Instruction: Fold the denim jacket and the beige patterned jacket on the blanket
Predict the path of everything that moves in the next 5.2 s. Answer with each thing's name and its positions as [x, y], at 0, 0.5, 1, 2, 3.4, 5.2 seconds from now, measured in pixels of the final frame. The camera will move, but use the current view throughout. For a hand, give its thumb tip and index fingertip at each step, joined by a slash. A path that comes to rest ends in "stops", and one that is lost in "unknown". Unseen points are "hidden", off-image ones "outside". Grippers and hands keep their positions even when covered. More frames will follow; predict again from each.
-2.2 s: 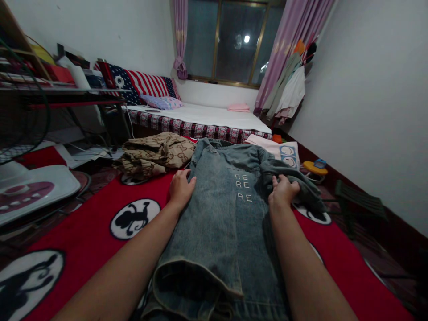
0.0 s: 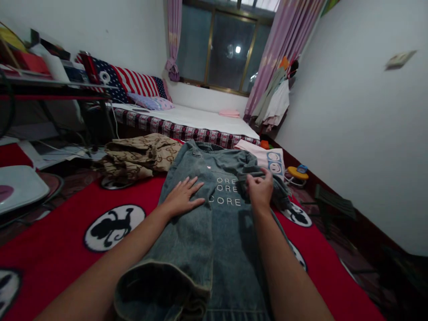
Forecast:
blue denim jacket: [217, 218] [218, 215] [216, 217] [216, 221] [196, 189] [200, 201]
left hand: [203, 200]/[204, 184] [203, 200]/[203, 185] [206, 199]/[209, 196] [180, 147]/[189, 142] [220, 196]/[216, 194] [193, 173]/[183, 161]
right hand: [244, 176]/[255, 169] [273, 183]/[287, 181] [211, 186]/[206, 182] [261, 227]/[257, 207] unknown

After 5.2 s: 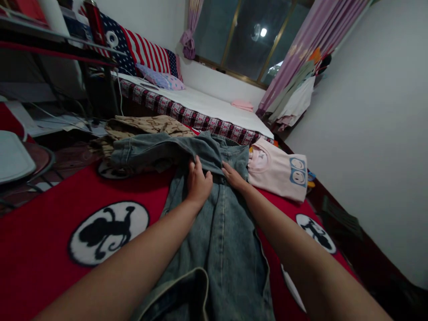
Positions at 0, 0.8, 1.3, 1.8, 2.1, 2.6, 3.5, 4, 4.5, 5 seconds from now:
blue denim jacket: [211, 205] [211, 210] [204, 204] [215, 212] [214, 218] [211, 215] [213, 221] [214, 230] [213, 242] [214, 251]
left hand: [208, 172]/[198, 155] [200, 172]/[192, 151] [144, 134]/[123, 132] [154, 116]/[182, 132] [216, 165]/[214, 165] [206, 174]/[208, 165] [225, 198]/[227, 178] stops
right hand: [220, 169]/[217, 160] [231, 261]/[215, 260] [213, 186]/[214, 175] [273, 171]/[248, 166] [235, 177]/[231, 177] [225, 191]/[222, 174] [241, 203]/[233, 202] [263, 236]/[237, 206] [252, 241]/[238, 236] [254, 299]/[247, 280]

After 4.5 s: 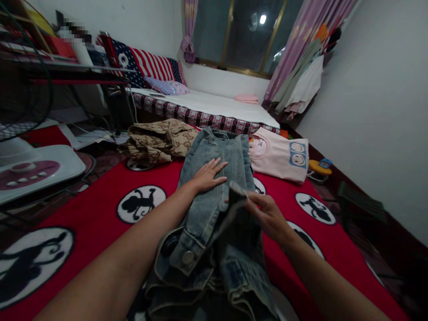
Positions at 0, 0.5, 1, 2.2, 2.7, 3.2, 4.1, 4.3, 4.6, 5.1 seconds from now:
blue denim jacket: [215, 210] [211, 207] [214, 198] [216, 195] [216, 194] [216, 197] [213, 194] [209, 196] [214, 201] [214, 207]
right hand: [239, 200]/[230, 199] [238, 232]/[236, 225] [225, 220]/[219, 216] [236, 180]/[228, 181] [231, 172]/[234, 159] [220, 181]/[224, 167] [221, 181]/[225, 166] unknown

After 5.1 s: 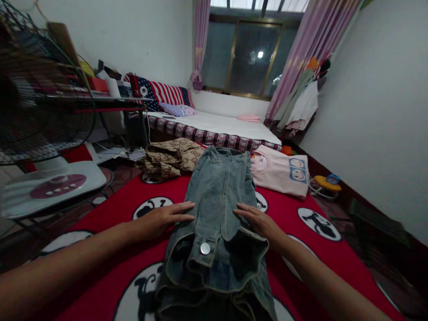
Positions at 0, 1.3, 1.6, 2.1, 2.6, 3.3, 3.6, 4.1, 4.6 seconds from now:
blue denim jacket: [218, 218] [228, 172] [223, 171] [223, 172] [224, 176] [222, 213] [221, 216] stops
left hand: [178, 223]/[195, 220] [183, 152]/[190, 158] [228, 167]/[225, 157] [219, 173]/[216, 167] [203, 175]/[202, 170] unknown
right hand: [247, 220]/[233, 212] [263, 176]/[256, 178] [242, 172]/[241, 165] [243, 180]/[246, 175] [248, 190]/[249, 183] [231, 153]/[231, 150] [237, 176]/[238, 171] [225, 175]/[226, 170] [247, 163]/[245, 165]

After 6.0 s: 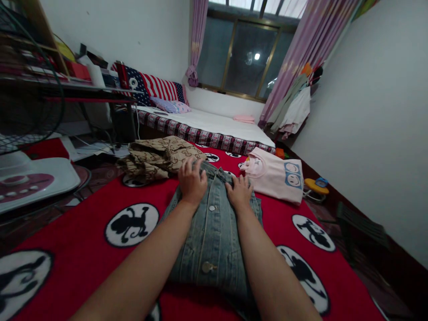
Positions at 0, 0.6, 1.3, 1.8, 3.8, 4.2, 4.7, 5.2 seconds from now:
blue denim jacket: [213, 227] [213, 224] [213, 226] [213, 227] [232, 224] [237, 228] [233, 226] [232, 226]
left hand: [205, 173]/[204, 162] [202, 172]/[199, 159] [211, 170]/[207, 162] [221, 183]/[224, 173] [252, 314]/[266, 278] [229, 198]/[229, 185] [216, 187]/[215, 178] [214, 186]/[204, 176]
right hand: [229, 183]/[234, 177] [247, 183]/[249, 175] [226, 182]/[230, 177] [230, 183]/[231, 177] [302, 209]/[297, 209] [310, 208]/[313, 198] [254, 224]/[251, 215] [276, 221]/[293, 218]

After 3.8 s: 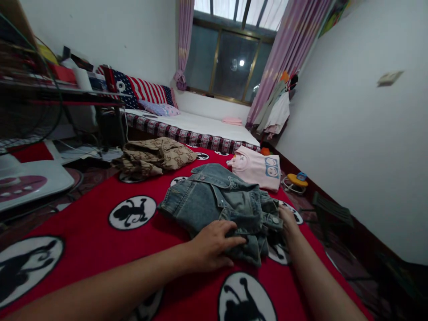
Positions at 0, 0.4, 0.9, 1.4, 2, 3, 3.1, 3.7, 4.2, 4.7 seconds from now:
blue denim jacket: [221, 207] [225, 209] [222, 210] [221, 210] [217, 209] [261, 159] stops
left hand: [236, 266]/[246, 240] [217, 185]/[217, 176] [206, 178]/[205, 172] [204, 177]/[195, 170] [189, 168]/[193, 173] [190, 173]/[189, 174] [192, 175]/[190, 175] [191, 177]/[190, 176] [196, 193]/[199, 188] [197, 192]/[198, 189]
right hand: [274, 189]/[272, 191] [277, 186]/[281, 179] [238, 204]/[236, 199] [255, 201]/[270, 199] [245, 202]/[258, 185] [280, 150]/[284, 141] [268, 155]/[271, 147] [241, 176]/[249, 165] [239, 195]/[243, 188] [247, 197]/[243, 195]

